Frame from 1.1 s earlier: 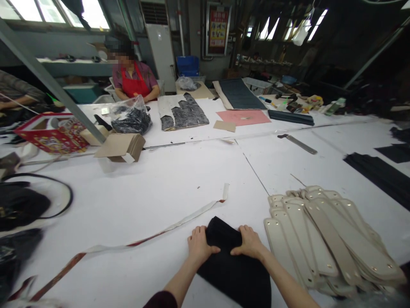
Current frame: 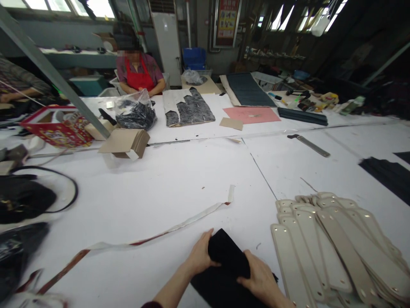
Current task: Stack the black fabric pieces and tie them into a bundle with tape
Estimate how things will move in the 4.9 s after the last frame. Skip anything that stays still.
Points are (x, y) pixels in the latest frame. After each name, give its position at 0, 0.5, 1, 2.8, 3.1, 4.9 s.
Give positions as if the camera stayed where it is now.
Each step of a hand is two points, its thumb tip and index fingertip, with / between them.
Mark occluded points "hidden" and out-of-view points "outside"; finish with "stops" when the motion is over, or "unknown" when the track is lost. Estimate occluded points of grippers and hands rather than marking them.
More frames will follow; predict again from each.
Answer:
stack of black fabric pieces: (229, 274) (223, 277) (194, 242) (172, 251) (175, 257) (188, 230)
left hand: (220, 270)/(215, 233) (197, 275)/(206, 258) unknown

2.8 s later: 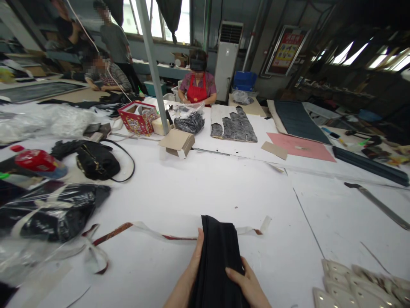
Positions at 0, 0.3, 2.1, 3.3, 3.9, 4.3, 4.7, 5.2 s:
stack of black fabric pieces: (219, 267) (222, 274) (228, 249) (222, 252) (229, 253) (225, 251) (222, 251) (218, 250)
left hand: (207, 231)/(226, 239) (209, 269)/(220, 271) (224, 231)/(221, 230) (225, 236)/(229, 241) (236, 236)/(231, 233) (225, 237)/(221, 236) (219, 239)/(222, 239) (202, 231)/(203, 232)

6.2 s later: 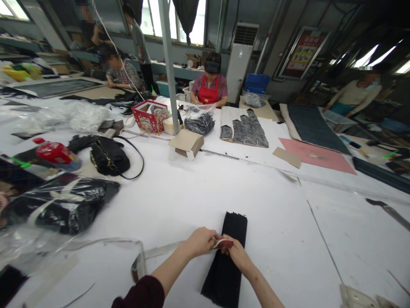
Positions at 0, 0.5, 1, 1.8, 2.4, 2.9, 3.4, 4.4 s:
stack of black fabric pieces: (225, 260) (225, 260) (225, 260) (225, 260) (225, 260) (228, 258) (225, 257) (228, 288)
long white and reddish-brown tape strip: (157, 252) (158, 251) (158, 250) (158, 250) (161, 252) (170, 251) (177, 247) (162, 273)
left hand: (214, 242)/(220, 243) (217, 240)/(222, 240) (216, 243)/(217, 242) (215, 235)/(217, 236) (209, 228)/(211, 231) (219, 228)/(215, 230) (220, 228)/(218, 233) (240, 277)/(244, 282)
right hand: (223, 238)/(220, 247) (223, 251)/(220, 249) (222, 247)/(221, 246) (219, 241)/(213, 238) (240, 234)/(236, 250) (251, 237)/(252, 260) (260, 254)/(264, 270) (238, 229)/(239, 247)

